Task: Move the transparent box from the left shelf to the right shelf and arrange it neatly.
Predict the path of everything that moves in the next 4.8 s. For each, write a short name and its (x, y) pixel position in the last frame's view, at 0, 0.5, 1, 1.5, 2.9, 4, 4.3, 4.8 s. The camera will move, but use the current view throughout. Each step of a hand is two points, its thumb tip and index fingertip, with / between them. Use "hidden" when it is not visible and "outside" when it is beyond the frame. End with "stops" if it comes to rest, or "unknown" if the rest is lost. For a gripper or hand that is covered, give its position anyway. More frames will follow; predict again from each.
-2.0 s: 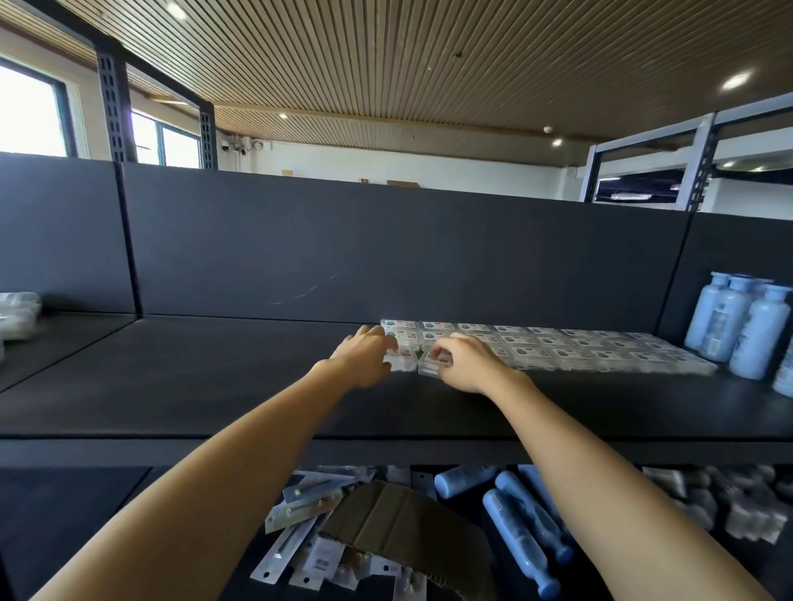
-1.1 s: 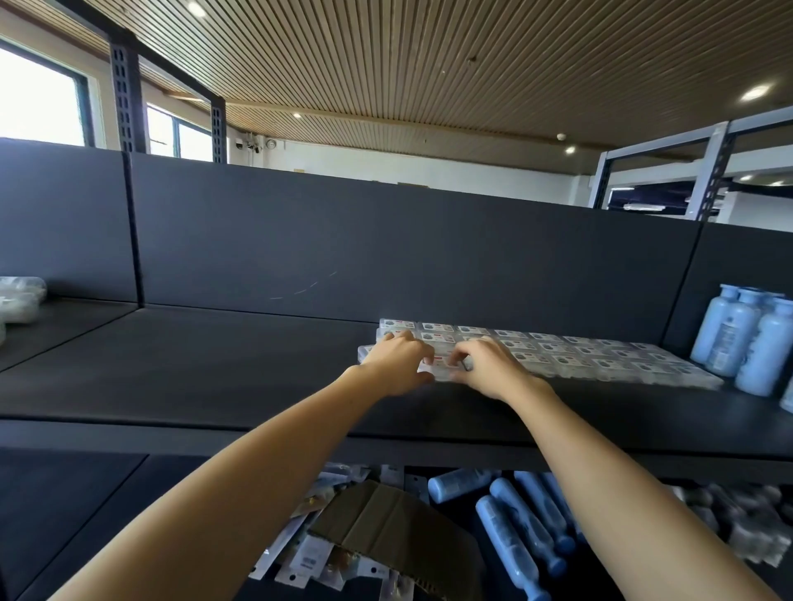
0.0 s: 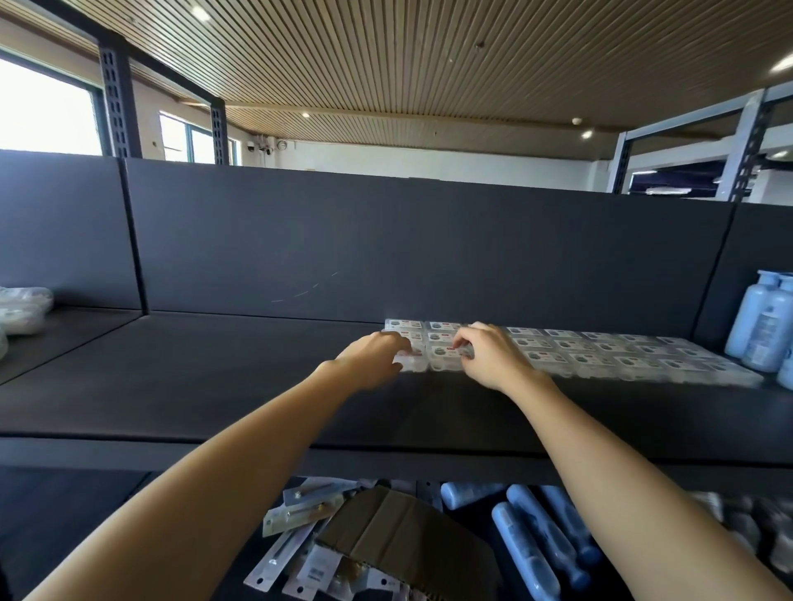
left hand: (395, 364)/(408, 348) (399, 360)/(409, 345) (340, 356)/(349, 346) (70, 418)/(97, 419) outside outside outside outside
right hand: (465, 353)/(454, 344) (467, 359)/(451, 351) (408, 366)/(402, 348) (141, 401)/(138, 385) outside outside outside outside

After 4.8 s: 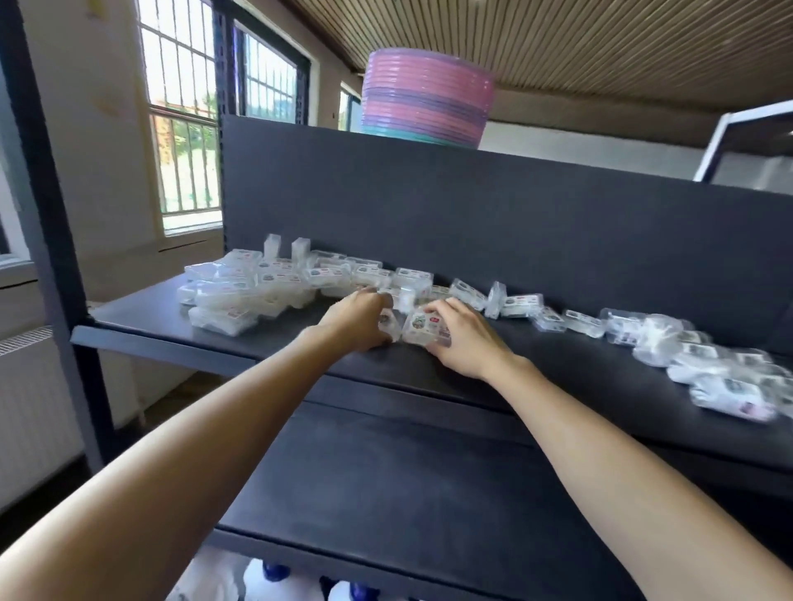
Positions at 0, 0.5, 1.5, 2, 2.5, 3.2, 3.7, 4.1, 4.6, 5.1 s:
transparent labeled box: (385, 325) (661, 413) outside outside outside outside outside outside outside outside
transparent labeled box: (426, 327) (750, 445) outside outside outside outside outside outside outside outside
left hand: (388, 336)/(387, 316) (634, 425)/(619, 377) outside outside outside outside outside outside outside outside
right hand: (428, 345)/(425, 311) (700, 451)/(691, 390) outside outside outside outside outside outside outside outside

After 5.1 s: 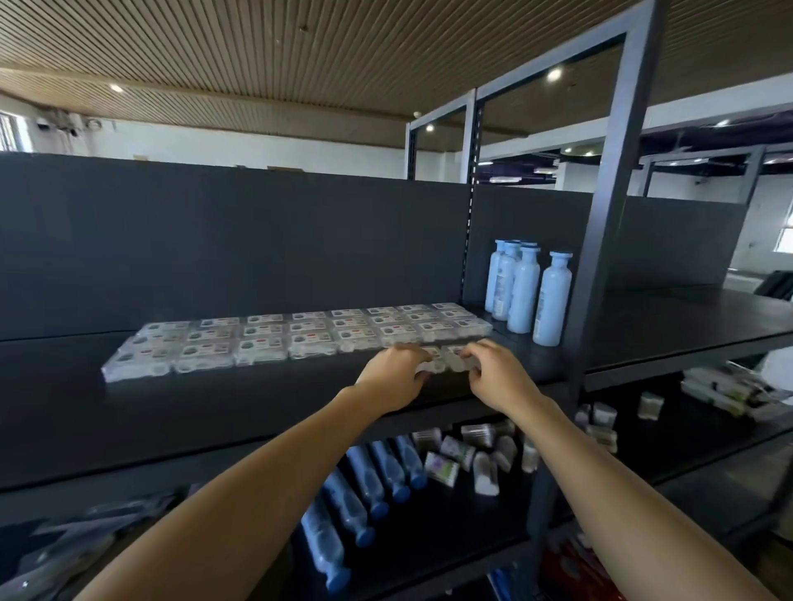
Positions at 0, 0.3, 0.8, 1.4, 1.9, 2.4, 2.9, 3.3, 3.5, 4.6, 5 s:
transparent labeled box: (429, 359) (461, 349) (455, 342) stops
transparent labeled box: (461, 357) (490, 347) (483, 339) (486, 338) stops
left hand: (423, 370)/(430, 353) (460, 356)/(465, 344) (455, 347)/(463, 334) (457, 336)/(453, 322) (278, 380)/(273, 352) outside unknown
right hand: (476, 370)/(461, 359) (512, 362)/(491, 342) (500, 354)/(484, 335) (488, 343)/(482, 330) (313, 381)/(321, 355) outside unknown

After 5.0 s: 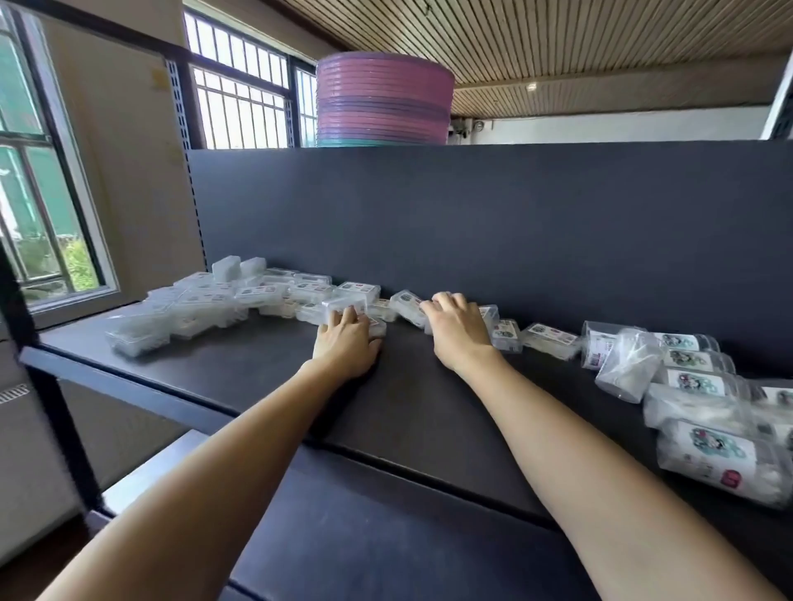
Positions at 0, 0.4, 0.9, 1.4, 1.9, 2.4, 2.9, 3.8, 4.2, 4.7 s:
transparent labeled box: (367, 326) (380, 333) (388, 342) (394, 341) (527, 392) hidden hidden hidden hidden hidden
transparent labeled box: (440, 312) (428, 325) (432, 345) (452, 348) (602, 417) hidden hidden hidden hidden hidden
left hand: (378, 336)/(363, 317) (392, 341)/(380, 328) (395, 357)/(388, 322) (393, 364)/(388, 322) (513, 421)/(509, 362) outside unknown
right hand: (445, 334)/(426, 306) (427, 334)/(428, 318) (419, 358)/(445, 341) (456, 378)/(463, 326) (626, 475)/(623, 385) unknown

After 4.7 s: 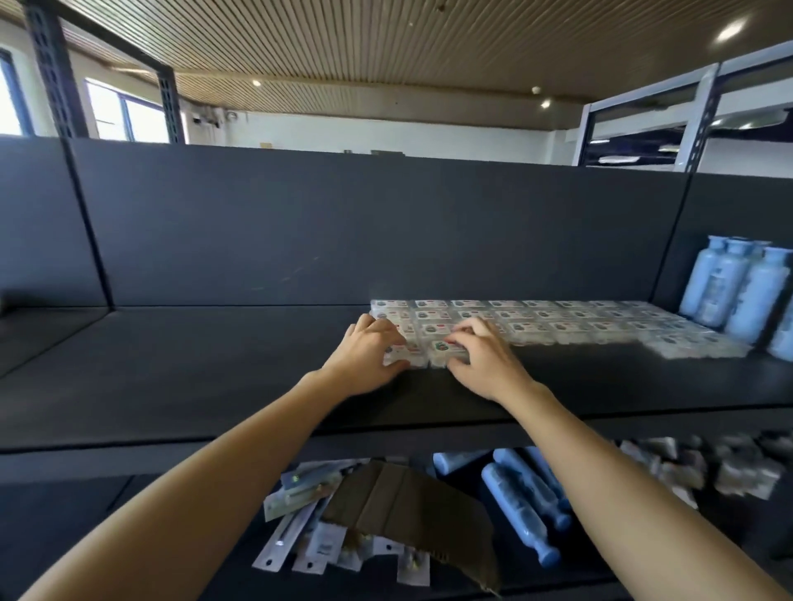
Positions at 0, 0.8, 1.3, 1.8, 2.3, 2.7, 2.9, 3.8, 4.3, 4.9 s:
left hand: (409, 361)/(406, 337) (408, 360)/(397, 344) (303, 340)/(299, 308) outside outside outside outside outside outside outside
right hand: (448, 356)/(445, 337) (444, 355)/(449, 350) (356, 344)/(352, 335) (27, 459)/outside outside outside outside outside outside outside

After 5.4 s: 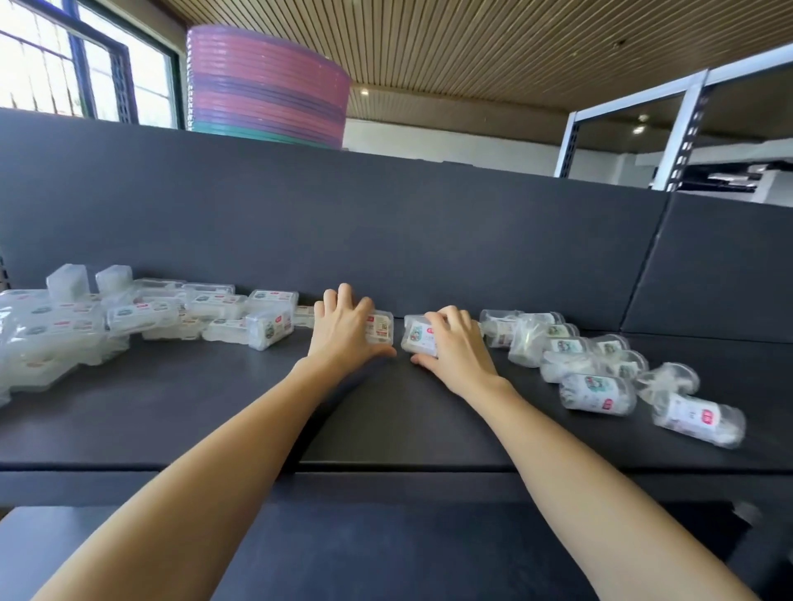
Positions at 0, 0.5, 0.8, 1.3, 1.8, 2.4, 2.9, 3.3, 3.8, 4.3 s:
transparent labeled box: (374, 328) (520, 372) (688, 454) outside outside outside outside outside outside outside
transparent labeled box: (423, 335) (588, 389) (757, 489) outside outside outside outside outside outside outside
left hand: (397, 351)/(369, 312) (556, 414)/(527, 349) (754, 513)/(694, 423) outside outside outside outside outside outside outside
right hand: (413, 358)/(428, 323) (591, 421)/(599, 369) (765, 529)/(776, 461) outside outside outside outside outside outside outside

